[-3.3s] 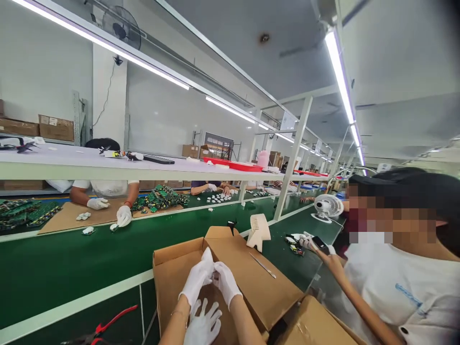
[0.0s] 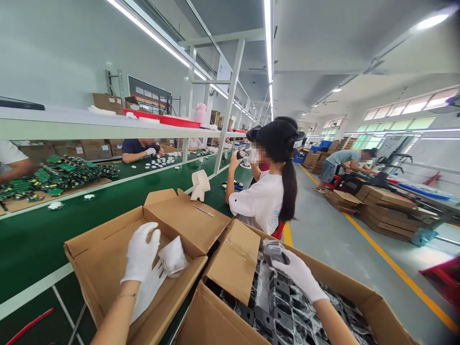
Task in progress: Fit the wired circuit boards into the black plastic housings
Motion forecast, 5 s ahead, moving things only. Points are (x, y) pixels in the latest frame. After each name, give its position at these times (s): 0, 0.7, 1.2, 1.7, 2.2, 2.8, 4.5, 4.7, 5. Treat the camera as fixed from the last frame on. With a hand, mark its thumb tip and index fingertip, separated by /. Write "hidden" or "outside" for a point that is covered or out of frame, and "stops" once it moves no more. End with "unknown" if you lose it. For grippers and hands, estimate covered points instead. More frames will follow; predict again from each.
black plastic housing: (273, 249) outside outside outside outside outside hidden hidden hidden
black plastic housing: (280, 256) outside outside outside outside outside outside stops
left hand: (158, 230)/(158, 224) outside outside outside unknown
right hand: (272, 260)/(273, 250) outside/(21, 319) outside outside outside outside unknown

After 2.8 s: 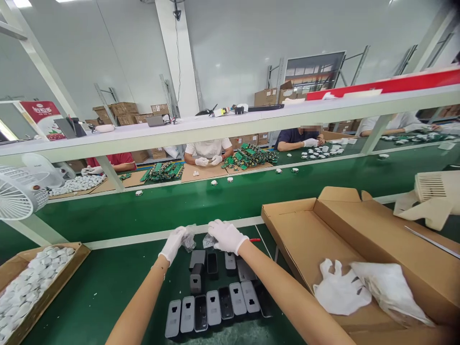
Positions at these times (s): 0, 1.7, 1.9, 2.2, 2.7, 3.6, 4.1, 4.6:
bundle of clear plastic bags: (388, 290) (388, 290) (388, 290) (388, 290) (388, 290) (360, 299) (364, 290) (405, 330)
left hand: (187, 226)/(188, 231) (280, 261)/(282, 263) (312, 297)/(309, 277) (331, 301)/(334, 295) (392, 285)/(386, 286) (379, 293)/(362, 288) (371, 312)/(379, 300) (394, 324)/(417, 321)

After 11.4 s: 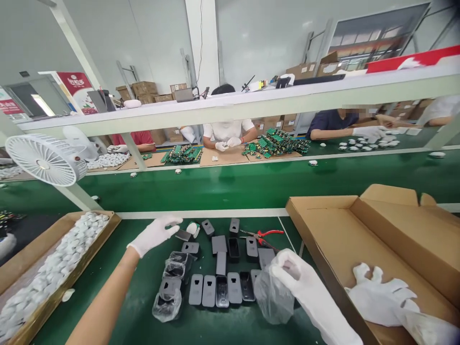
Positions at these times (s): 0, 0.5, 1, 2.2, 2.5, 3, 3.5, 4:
black plastic housing: (178, 259) (178, 260) (196, 257) (190, 249) stops
black plastic housing: (174, 270) (174, 270) hidden (174, 273) (173, 255) (178, 259) (181, 263) (181, 263)
black plastic housing: (168, 296) (168, 296) (168, 296) (168, 296) (168, 296) (168, 296) (172, 296) (160, 310)
clear plastic wrappers: (274, 296) (261, 334) (227, 299) (277, 279) (230, 299) (196, 267) hidden hidden
left hand: (179, 232)/(183, 223) (173, 255)/(176, 254) unknown
right hand: (270, 266)/(281, 271) (258, 287)/(268, 294) (213, 260)/(208, 245) (259, 248)/(257, 253) (212, 266)/(207, 259) (185, 244)/(184, 249) unknown

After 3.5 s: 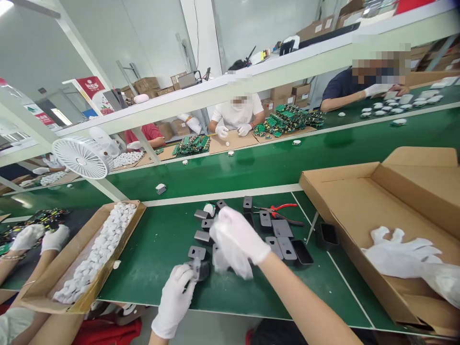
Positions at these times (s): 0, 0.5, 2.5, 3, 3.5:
bundle of clear plastic bags: (444, 283) (444, 283) (444, 283) (444, 283) outside
black plastic housing: (198, 263) (189, 272) hidden hidden hidden
left hand: (193, 281)/(195, 277) (197, 281)/(189, 260) unknown

